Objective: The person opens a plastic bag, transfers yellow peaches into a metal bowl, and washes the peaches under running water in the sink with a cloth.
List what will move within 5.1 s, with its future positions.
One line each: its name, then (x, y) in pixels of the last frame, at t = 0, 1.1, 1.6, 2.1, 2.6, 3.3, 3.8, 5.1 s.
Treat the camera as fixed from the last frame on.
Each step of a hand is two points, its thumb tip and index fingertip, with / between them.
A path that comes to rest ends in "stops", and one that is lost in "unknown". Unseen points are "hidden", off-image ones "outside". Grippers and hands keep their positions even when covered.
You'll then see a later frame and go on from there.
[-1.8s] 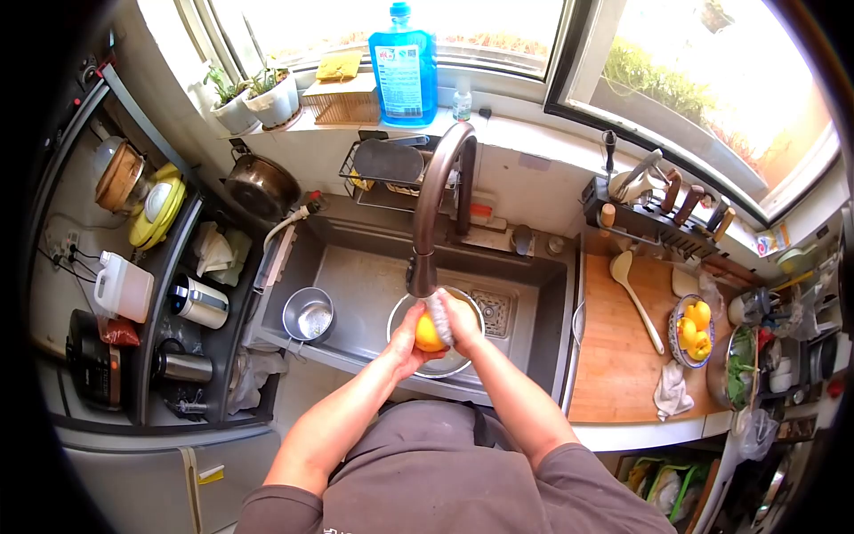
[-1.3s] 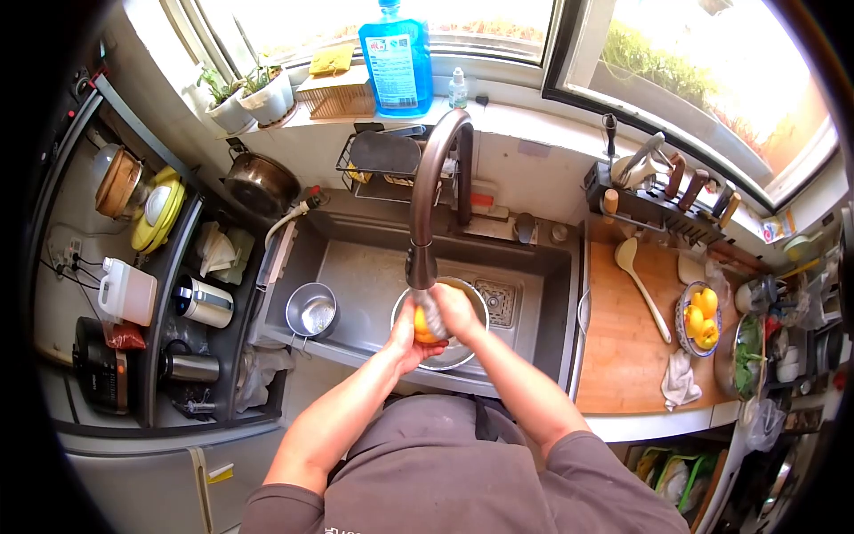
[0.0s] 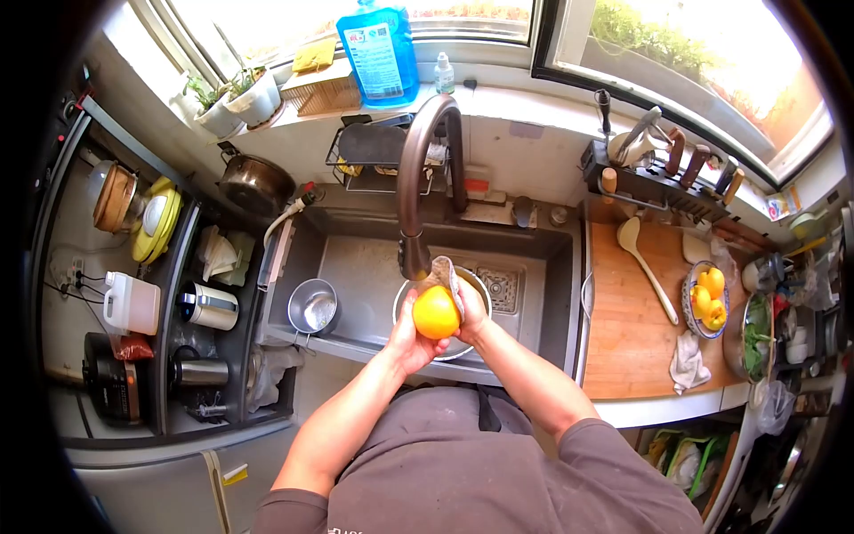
yellow peach: (436, 312) (433, 302) (422, 301) (425, 312) (447, 306) (429, 309) (541, 294) (716, 320)
gray scrubbing cloth: (446, 278) (448, 278) (436, 281) (438, 286) (450, 278) (521, 316) stops
left hand: (412, 289)/(449, 304) (407, 280)/(433, 286) (427, 293)/(417, 282) (414, 284)/(427, 286) (438, 293)/(440, 283) (416, 290)/(424, 293) (454, 292)/(463, 313) (408, 328)/(412, 337)
right hand: (448, 275)/(427, 283) (451, 269)/(432, 276) (445, 274)/(439, 279) (432, 292)/(437, 278) (462, 277)/(442, 279) (515, 304)/(521, 300) (536, 306)/(559, 278) (447, 316)/(447, 281)

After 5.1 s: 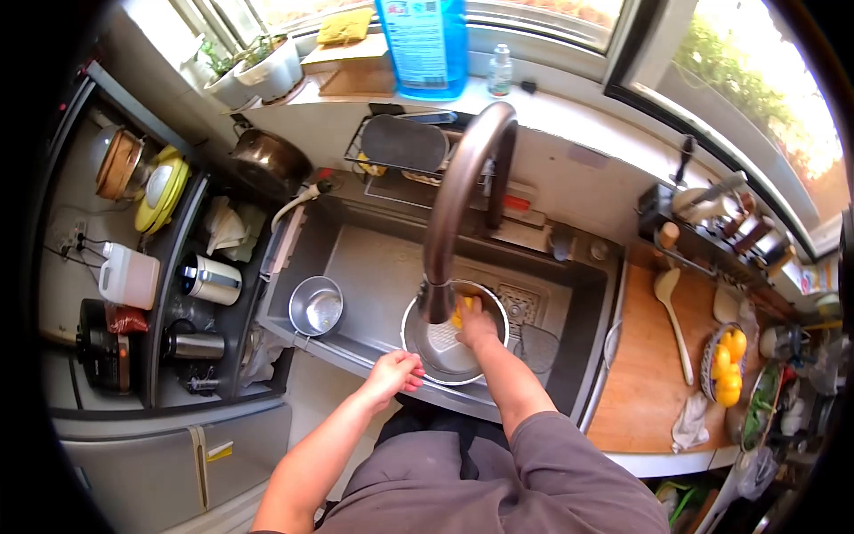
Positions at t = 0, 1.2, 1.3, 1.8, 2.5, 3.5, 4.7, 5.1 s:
yellow peach: (462, 312) (436, 345) (434, 345) (419, 343) (423, 340) (447, 349) (454, 351) (446, 350)
gray scrubbing cloth: (536, 348) (529, 344) (525, 341) (458, 327) (452, 330) (457, 325) (473, 329) (454, 358)
left hand: (417, 356)/(420, 364) (448, 350)/(431, 325) (443, 347)/(429, 327) (427, 354)/(409, 324) (437, 363)/(410, 318) (460, 377)/(439, 328) (462, 384)/(448, 326) (464, 378)/(459, 320)
right hand: (460, 336)/(465, 298) (526, 354)/(536, 343) (525, 351)/(532, 345) (465, 333)/(458, 320) (457, 308)/(452, 300) (456, 305)/(449, 309) (480, 302)/(469, 303) (452, 325)/(443, 317)

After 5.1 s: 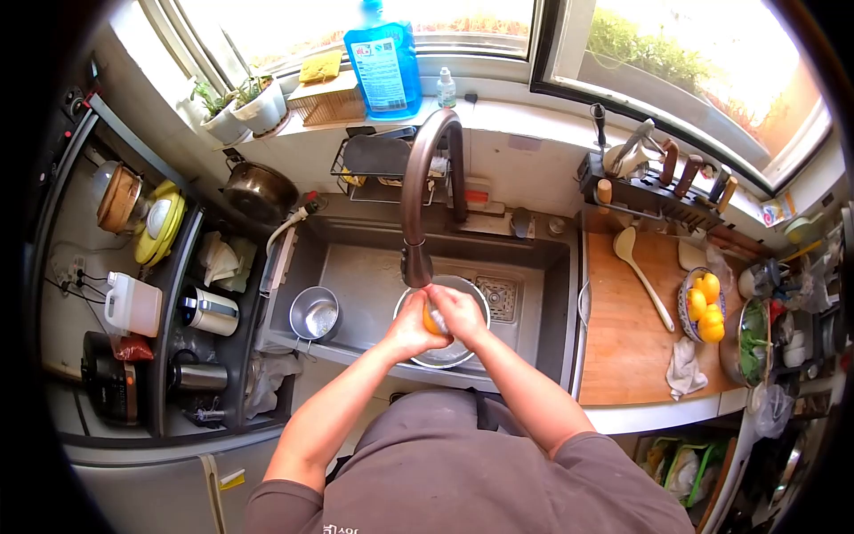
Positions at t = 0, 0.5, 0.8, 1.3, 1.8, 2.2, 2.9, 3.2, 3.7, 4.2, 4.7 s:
yellow peach: (432, 318) (439, 313) (434, 308) (426, 304) (456, 310) (440, 307) (447, 310) (437, 305) (445, 315) (441, 314) (432, 311)
gray scrubbing cloth: (438, 314) (459, 316) (454, 311) (440, 305) (467, 336) (460, 314) (465, 301) (453, 313) (461, 309) (460, 307) (446, 309)
left hand: (451, 340)/(440, 291) (419, 290)/(442, 314) (448, 300)/(431, 294) (424, 291)/(434, 301) (436, 285)/(455, 294) (441, 306)/(431, 295) (428, 291)/(448, 301) (449, 307)/(429, 293) (436, 296)/(435, 300) (420, 289)/(443, 301) (451, 316)/(427, 300)
right hand: (433, 292)/(425, 290) (462, 287)/(437, 291) (459, 282)/(442, 290) (459, 293)/(453, 284) (460, 286)/(434, 289) (463, 279)/(441, 286) (471, 281)/(443, 283) (468, 286)/(448, 288) (461, 279)/(441, 290) (462, 281)/(437, 286) (451, 287)/(440, 291)

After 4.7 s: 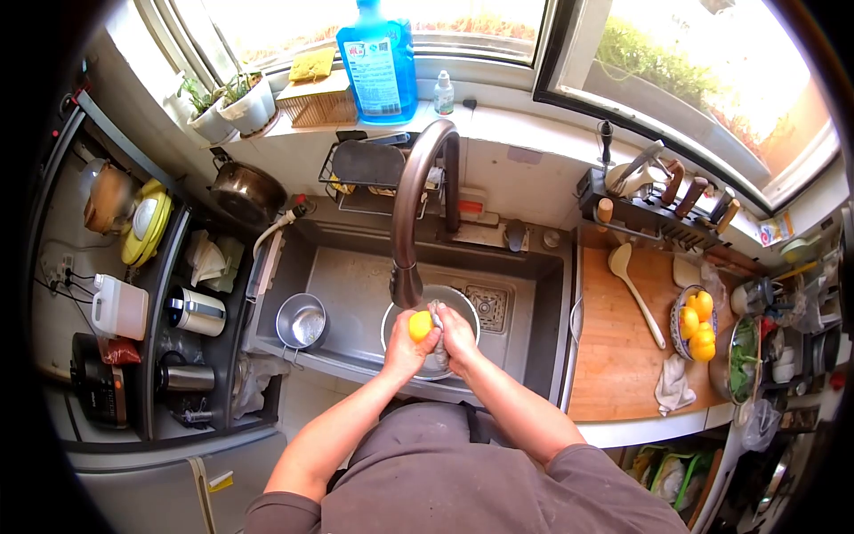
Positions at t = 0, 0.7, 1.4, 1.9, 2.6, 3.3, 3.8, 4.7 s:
yellow peach: (422, 327) (414, 335) (411, 338) (409, 343) (426, 349) (407, 362) (367, 369) (684, 354)
gray scrubbing cloth: (436, 327) (502, 316) stops
large metal bowl: (431, 332) (431, 332) (431, 332) (430, 330) (433, 315) (399, 309) (358, 287) (358, 287)
left hand: (441, 334)/(417, 316) (400, 310)/(420, 322) (400, 314)/(410, 321) (400, 319)/(408, 327) (416, 327)/(430, 332) (396, 341)/(410, 345) (352, 349)/(369, 353) (463, 379)/(466, 383)
right hand: (442, 304)/(430, 306) (516, 241)/(538, 230) (507, 227)/(525, 228) (460, 350)/(461, 347) (460, 355)/(450, 360) (429, 332)/(431, 330) (388, 326)/(394, 323) (679, 348)/(697, 354)

